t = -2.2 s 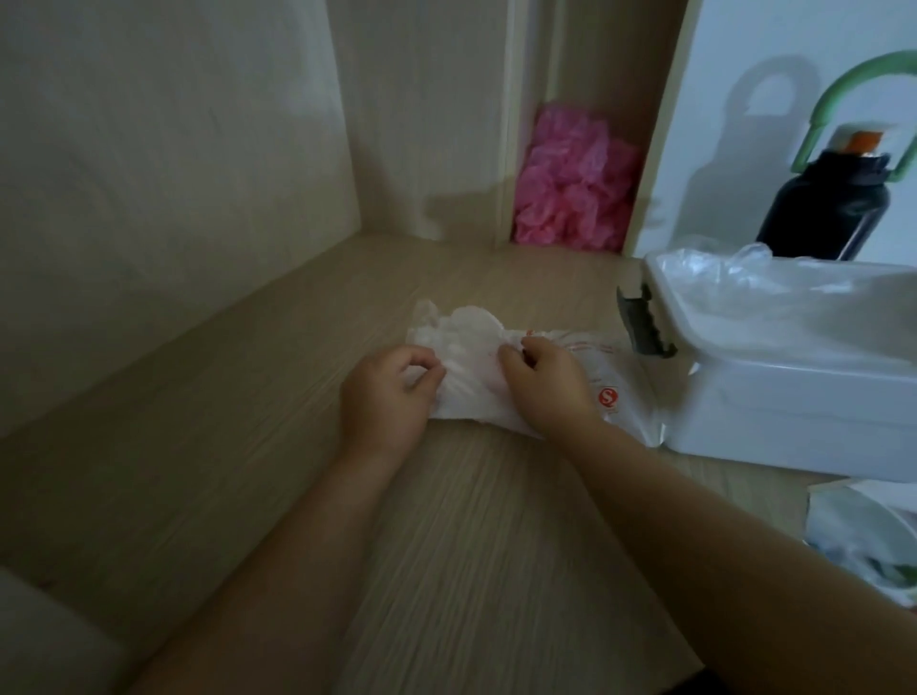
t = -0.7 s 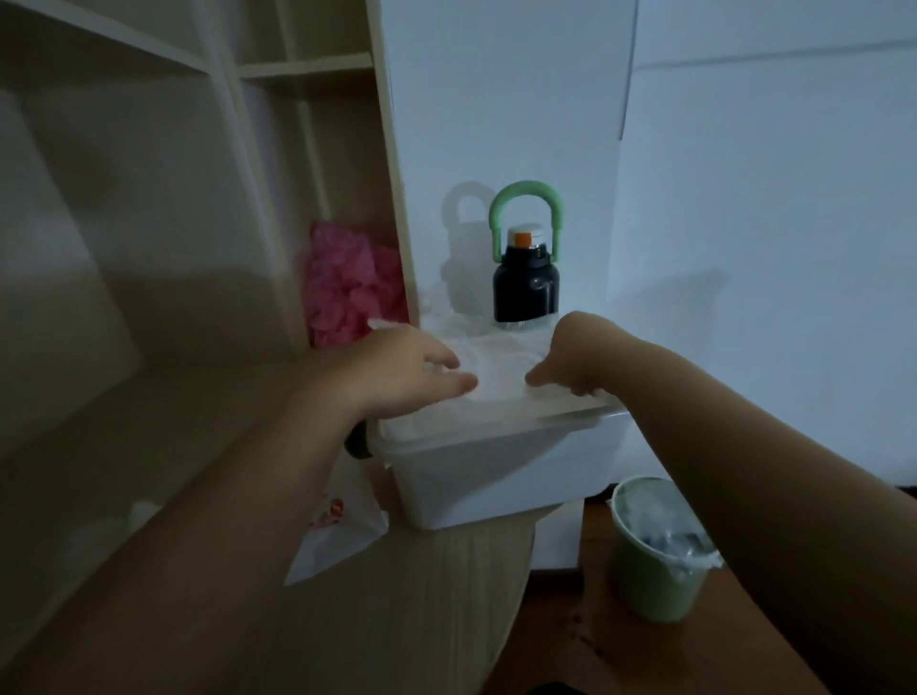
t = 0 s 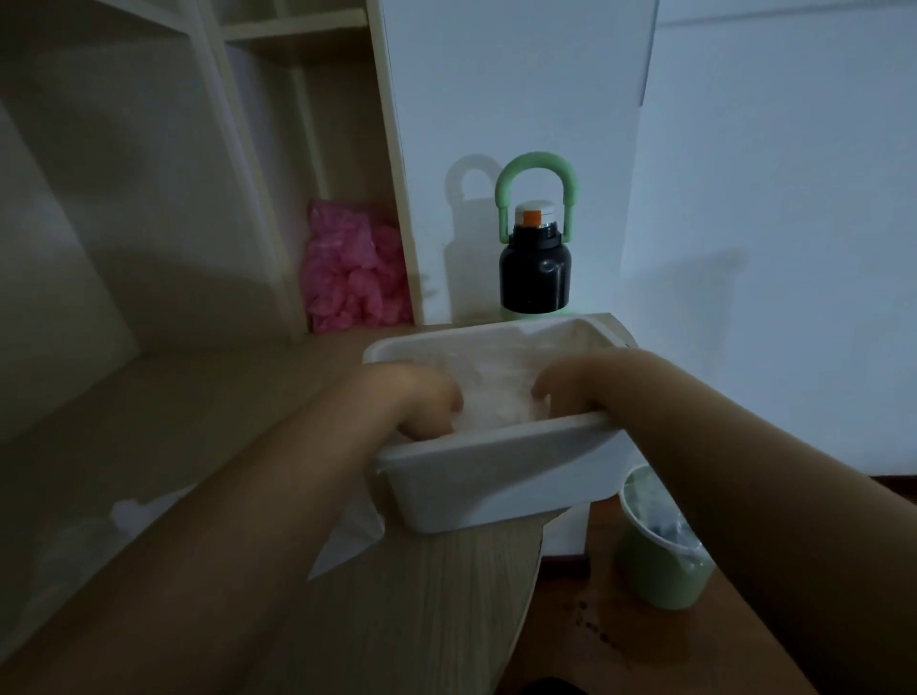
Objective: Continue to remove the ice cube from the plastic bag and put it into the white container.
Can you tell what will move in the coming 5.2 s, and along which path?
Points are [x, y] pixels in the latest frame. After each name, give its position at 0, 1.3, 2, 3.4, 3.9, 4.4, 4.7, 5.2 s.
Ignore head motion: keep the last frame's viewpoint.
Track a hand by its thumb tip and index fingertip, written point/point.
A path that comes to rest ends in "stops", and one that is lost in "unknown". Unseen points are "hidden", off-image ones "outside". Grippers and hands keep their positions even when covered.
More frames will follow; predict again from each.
white plastic bag with red print: [344, 527] [312, 494] [293, 522] [293, 522] [293, 522] [293, 522] [264, 519] [294, 478]
clear plastic glove: hidden [99, 539] [53, 448] [483, 356] [504, 381] hidden hidden hidden
left hand: [445, 420]/[457, 410] [176, 559]/[176, 563] outside [424, 338]/[418, 291] [455, 427]/[467, 433] [275, 343]/[289, 330] [124, 507]/[142, 477] [159, 532]/[148, 562]
right hand: [543, 422]/[534, 397] [166, 553]/[203, 515] [116, 426]/[178, 388] [545, 328]/[553, 296] [548, 414]/[540, 402] [343, 336]/[361, 346] [152, 499]/[180, 460] [221, 505]/[234, 535]

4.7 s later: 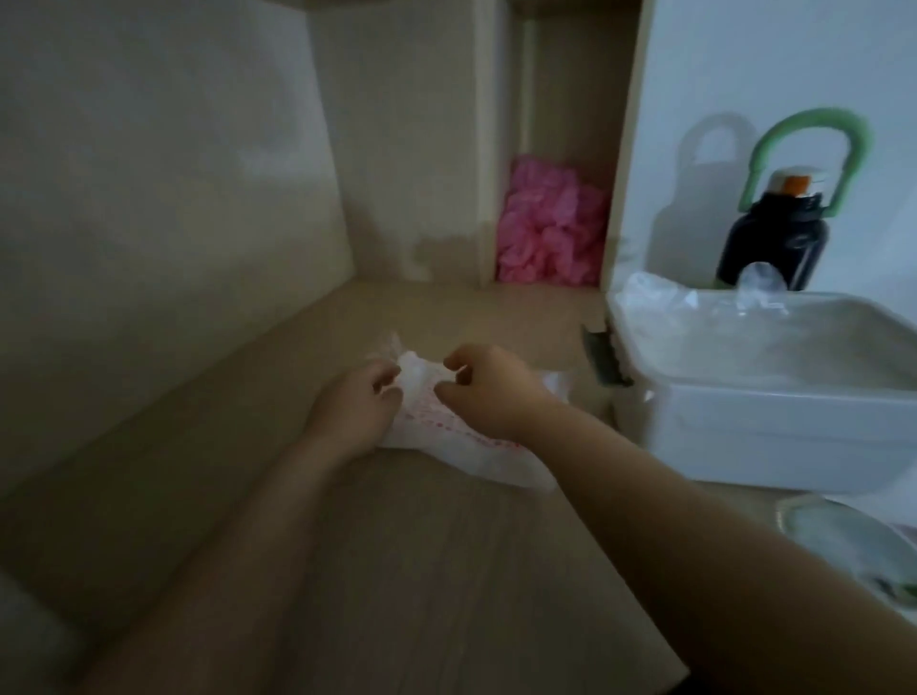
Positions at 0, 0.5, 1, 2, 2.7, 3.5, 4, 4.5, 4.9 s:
white plastic bag with red print: [473, 427] [491, 402] [512, 420] [526, 447] stops
clear plastic glove: hidden [376, 380] [419, 359] [478, 371] [494, 367] [660, 242] [800, 325] [746, 343] [755, 337]
left hand: [399, 383]/[404, 365] [408, 412]/[395, 433] [382, 338]/[384, 339] [527, 394]/[508, 333] [456, 339]/[474, 340] [516, 393]/[536, 375] [734, 345]/[753, 357] [712, 362]/[696, 380] [693, 331]/[715, 327]
right hand: [439, 379]/[447, 356] [457, 403]/[462, 430] [484, 389]/[487, 409] [506, 326]/[504, 313] [497, 333]/[484, 333] [712, 263]/[710, 247] [888, 291]/[898, 274] [773, 384]/[752, 370] [784, 287]/[747, 276]

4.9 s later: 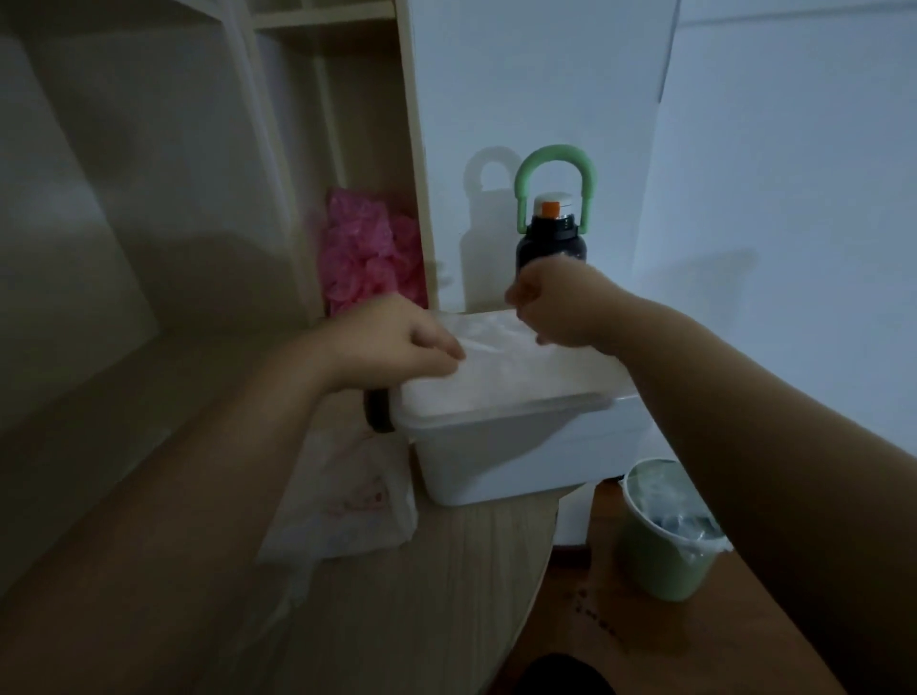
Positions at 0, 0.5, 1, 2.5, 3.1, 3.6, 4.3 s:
white plastic bag with red print: [344, 494] [344, 494] [344, 494] [344, 494] [344, 494] [330, 479] [348, 507]
clear plastic glove: hidden [180, 502] [188, 481] [522, 369] [461, 370] hidden hidden
clear plastic glove: hidden hidden hidden hidden hidden [149, 531] [219, 440]
left hand: [450, 362]/[471, 354] [277, 539]/[260, 529] [180, 434]/[206, 412] [481, 396]/[485, 399] [377, 315]/[388, 312] [255, 548]/[262, 538] [165, 410]/[144, 421]
right hand: [523, 308]/[500, 299] [254, 446]/[253, 429] [248, 324]/[262, 390] [562, 402]/[550, 389] [450, 289]/[453, 301] [316, 513]/[320, 459] [269, 355]/[278, 316]

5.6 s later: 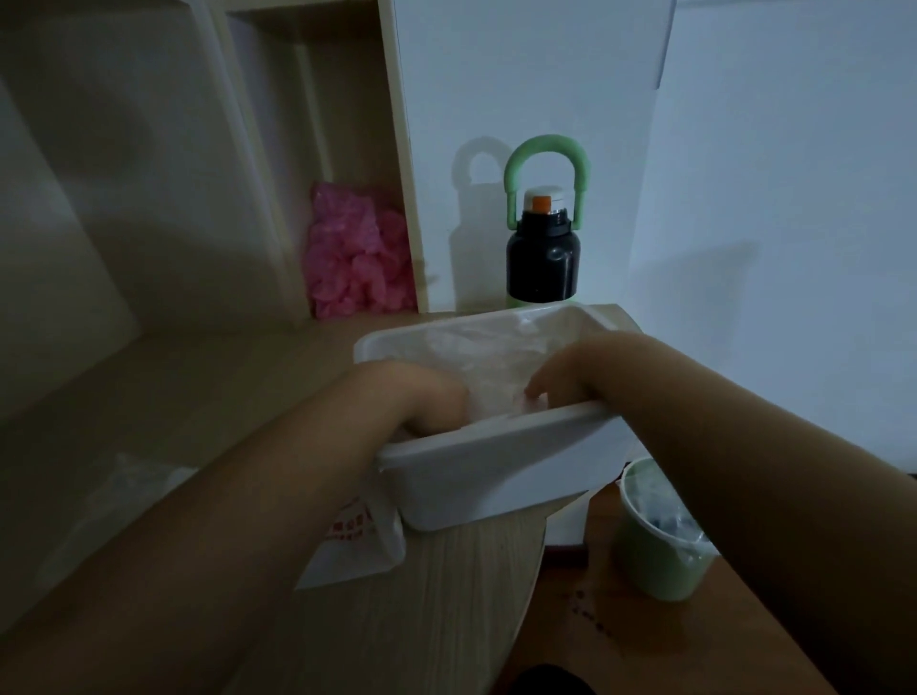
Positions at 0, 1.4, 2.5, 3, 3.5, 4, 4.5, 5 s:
white plastic bag with red print: [348, 533] [335, 482] [324, 504] stops
clear plastic glove: hidden [138, 502] [25, 445] [250, 384] [484, 342] [491, 365] [501, 380] [447, 376]
left hand: [459, 424]/[456, 424] [189, 538]/[167, 528] [35, 444]/outside [299, 395]/[278, 356] [449, 301]/[413, 258] [418, 364]/[430, 371] [445, 425]/[441, 427] [363, 309]/[374, 309]
right hand: [543, 413]/[532, 394] [219, 498]/[240, 535] [104, 364]/[152, 366] [247, 353]/[269, 355] [572, 342]/[572, 335] [590, 319]/[587, 263] [537, 413]/[538, 394] [493, 280]/[483, 287]

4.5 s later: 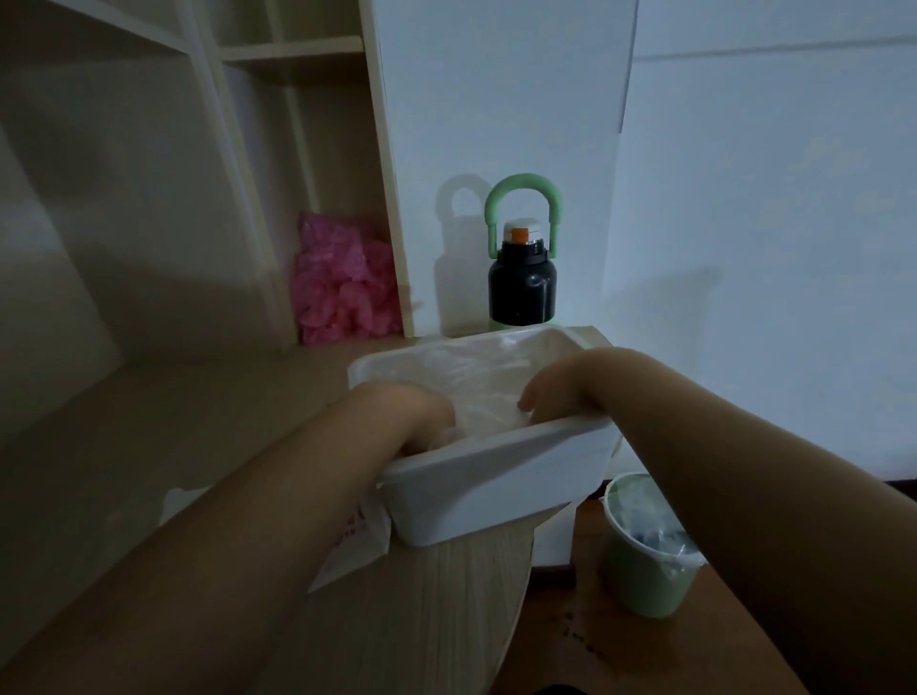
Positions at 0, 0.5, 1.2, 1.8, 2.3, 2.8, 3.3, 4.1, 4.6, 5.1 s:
white plastic bag with red print: [348, 537] [348, 537] [330, 502] [321, 508] [312, 527] [312, 527] [312, 527] [312, 527] [312, 527] [321, 508]
clear plastic glove: [487, 398] [439, 394] hidden hidden hidden hidden hidden hidden hidden hidden
clear plastic glove: hidden hidden [125, 550] [70, 523] [120, 488] [369, 329] [480, 367] [479, 398] hidden hidden
left hand: [435, 443]/[431, 445] [360, 335]/[370, 334] [186, 575]/[112, 528] [22, 508]/[21, 528] [79, 434]/[113, 411] [272, 321]/[262, 314] [450, 427]/[454, 395] [443, 395]/[435, 396] [150, 456]/[165, 447] [225, 586]/[213, 534]
right hand: [522, 428]/[522, 411] [479, 307]/[469, 312] [221, 528]/[234, 522] [220, 497]/[222, 496] [80, 415]/[117, 410] [436, 267]/[438, 292] [552, 324]/[561, 318] [507, 389]/[504, 370] [186, 417]/[213, 431] [262, 487]/[258, 515]

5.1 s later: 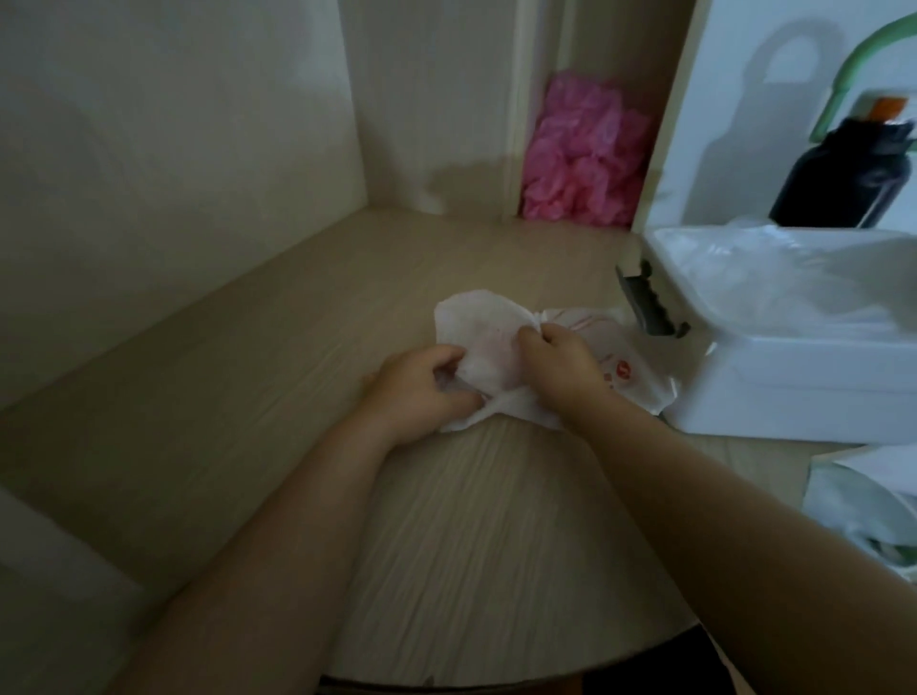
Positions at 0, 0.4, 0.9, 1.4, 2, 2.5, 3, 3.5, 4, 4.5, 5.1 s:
clear plastic glove: hidden [481, 357] [447, 319] [444, 263] [641, 188] [754, 160] [843, 259] [829, 311] [775, 319] [793, 281] hidden
left hand: [490, 396]/[470, 354] [479, 344]/[474, 360] [408, 275]/[425, 290] [421, 213]/[436, 238] [648, 184]/[650, 185] [775, 126]/[744, 123] [808, 272]/[778, 274] outside/[911, 253] [713, 359]/[695, 360] [734, 210]/[740, 216] [446, 391]/[436, 341]
right hand: [525, 325]/[514, 350] [539, 310]/[522, 335] [489, 277]/[491, 279] [442, 230]/[470, 213] [652, 149]/[638, 97] [804, 127]/[805, 75] [912, 268]/outside [831, 297]/[828, 272] [829, 353]/[795, 324] [777, 209]/[772, 194] [483, 358]/[494, 359]

